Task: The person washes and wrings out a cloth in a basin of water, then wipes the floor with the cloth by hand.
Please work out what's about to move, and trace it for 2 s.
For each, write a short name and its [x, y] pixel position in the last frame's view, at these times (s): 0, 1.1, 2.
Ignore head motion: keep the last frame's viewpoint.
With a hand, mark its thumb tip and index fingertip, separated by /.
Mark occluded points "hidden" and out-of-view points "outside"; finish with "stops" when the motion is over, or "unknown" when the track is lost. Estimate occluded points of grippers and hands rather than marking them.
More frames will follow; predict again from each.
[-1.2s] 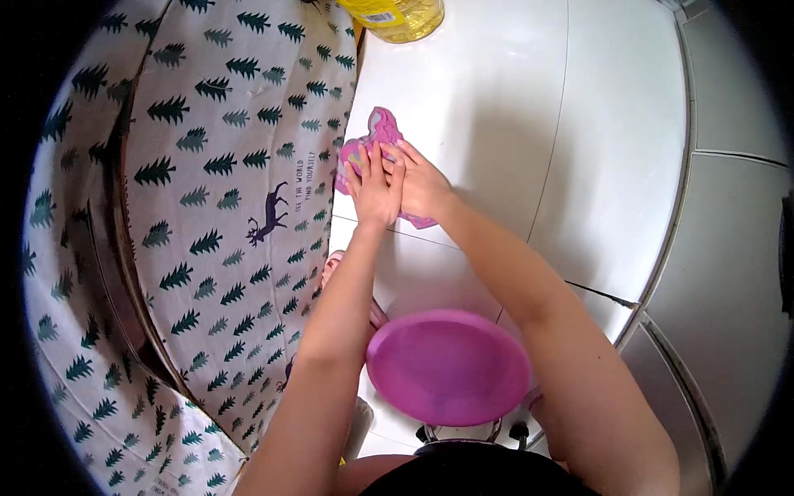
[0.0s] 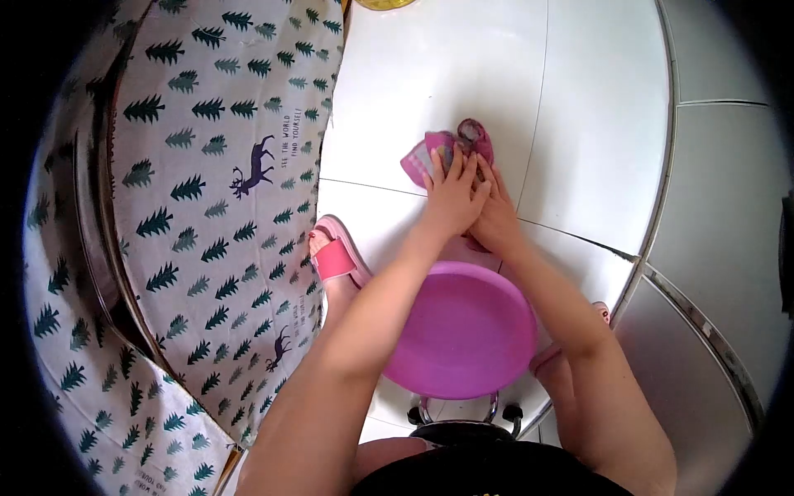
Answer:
pink cloth: [452, 161] [355, 133] [405, 154]
left hand: [486, 186]/[472, 156] [350, 158]/[336, 142] [391, 190]/[393, 174]
right hand: [461, 206]/[458, 170] [349, 168]/[339, 142] [400, 196]/[392, 182]

